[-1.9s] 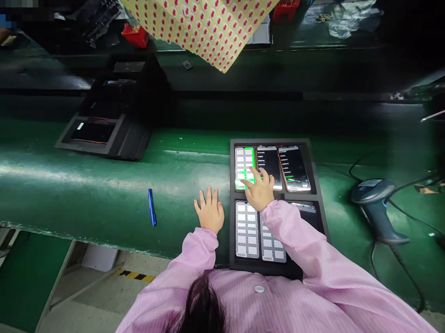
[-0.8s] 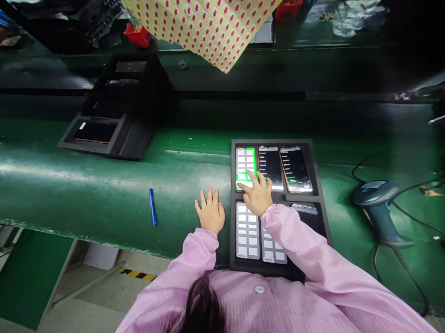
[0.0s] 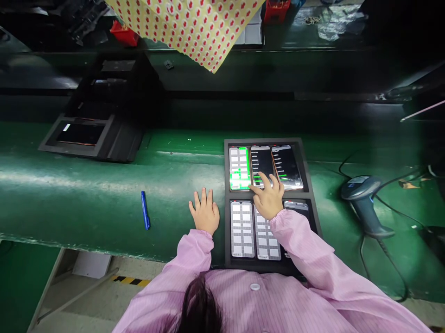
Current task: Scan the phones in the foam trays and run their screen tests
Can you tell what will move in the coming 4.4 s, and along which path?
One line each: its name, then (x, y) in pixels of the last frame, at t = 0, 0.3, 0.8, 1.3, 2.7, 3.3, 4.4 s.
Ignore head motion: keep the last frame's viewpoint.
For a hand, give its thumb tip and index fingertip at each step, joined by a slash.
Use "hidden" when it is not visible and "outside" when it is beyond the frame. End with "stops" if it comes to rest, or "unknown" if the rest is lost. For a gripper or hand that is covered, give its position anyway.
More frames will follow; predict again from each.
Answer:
right hand: (257, 194)/(249, 187) (253, 184)/(245, 176) (240, 182)/(232, 175) (237, 178)/(230, 170) (234, 173)/(229, 165) (242, 175)/(237, 168) (244, 164)/(239, 157)

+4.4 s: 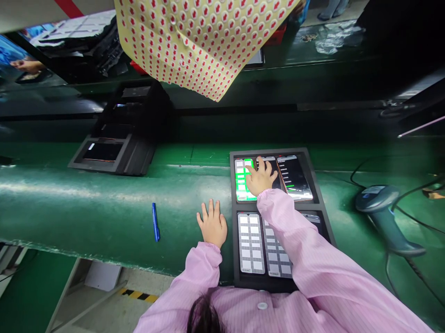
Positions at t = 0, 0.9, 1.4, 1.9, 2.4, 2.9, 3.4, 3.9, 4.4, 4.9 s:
right hand: (250, 176)/(245, 168) (239, 179)/(234, 171) (240, 176)/(235, 170) (242, 168)/(238, 161) (247, 172)/(242, 167) (250, 168)/(246, 162) (269, 170)/(263, 161) (252, 199)/(245, 193) (246, 192)/(246, 169) (252, 183)/(247, 185)

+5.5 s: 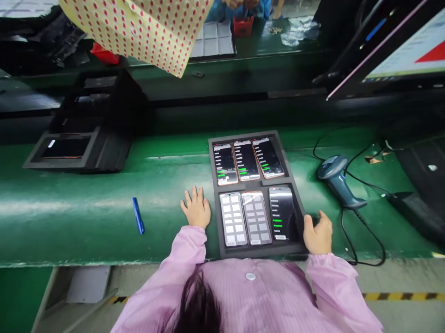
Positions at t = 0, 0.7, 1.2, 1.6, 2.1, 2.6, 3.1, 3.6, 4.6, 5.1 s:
left hand: (203, 200)/(201, 188) (210, 222)/(215, 210) stops
right hand: (306, 215)/(315, 209) (249, 207)/(244, 196) (266, 205)/(260, 195) (268, 212)/(262, 204) (253, 216)/(247, 206) (254, 221)/(247, 212) (270, 221)/(263, 211) (272, 227)/(264, 218) (264, 236)/(255, 225) (276, 233)/(267, 224)

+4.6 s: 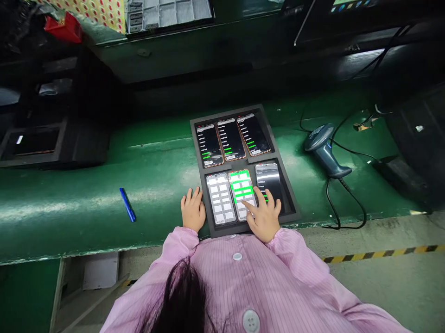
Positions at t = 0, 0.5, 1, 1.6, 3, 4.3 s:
right hand: (250, 212)/(241, 203) (261, 207)/(253, 200) (260, 214)/(254, 209) (246, 220)/(238, 215) (265, 215)/(255, 209) (247, 182)/(237, 175)

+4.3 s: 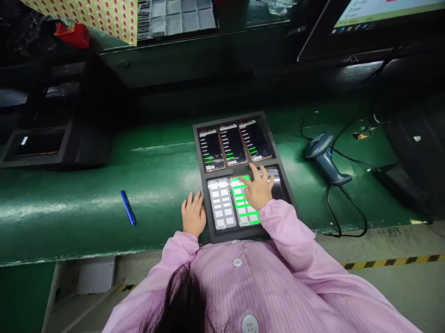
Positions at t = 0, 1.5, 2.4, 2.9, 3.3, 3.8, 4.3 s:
right hand: (248, 188)/(238, 180) (257, 235)/(245, 227) (251, 198)/(241, 189) (250, 191)/(240, 181) (262, 212)/(251, 202) (257, 222)/(246, 221) (241, 208)/(243, 185)

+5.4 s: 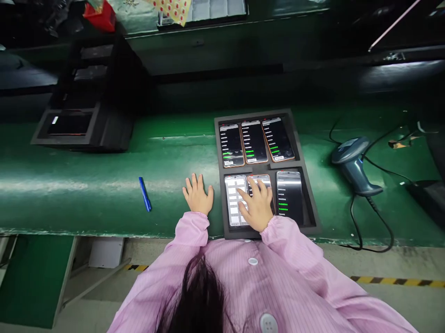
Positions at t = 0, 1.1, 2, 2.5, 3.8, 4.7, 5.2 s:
right hand: (241, 201)/(237, 191) (248, 188)/(243, 181) (232, 199)/(226, 191) (245, 205)/(238, 197) (238, 211)/(231, 202) (257, 218)/(248, 212) (244, 224)/(234, 216)

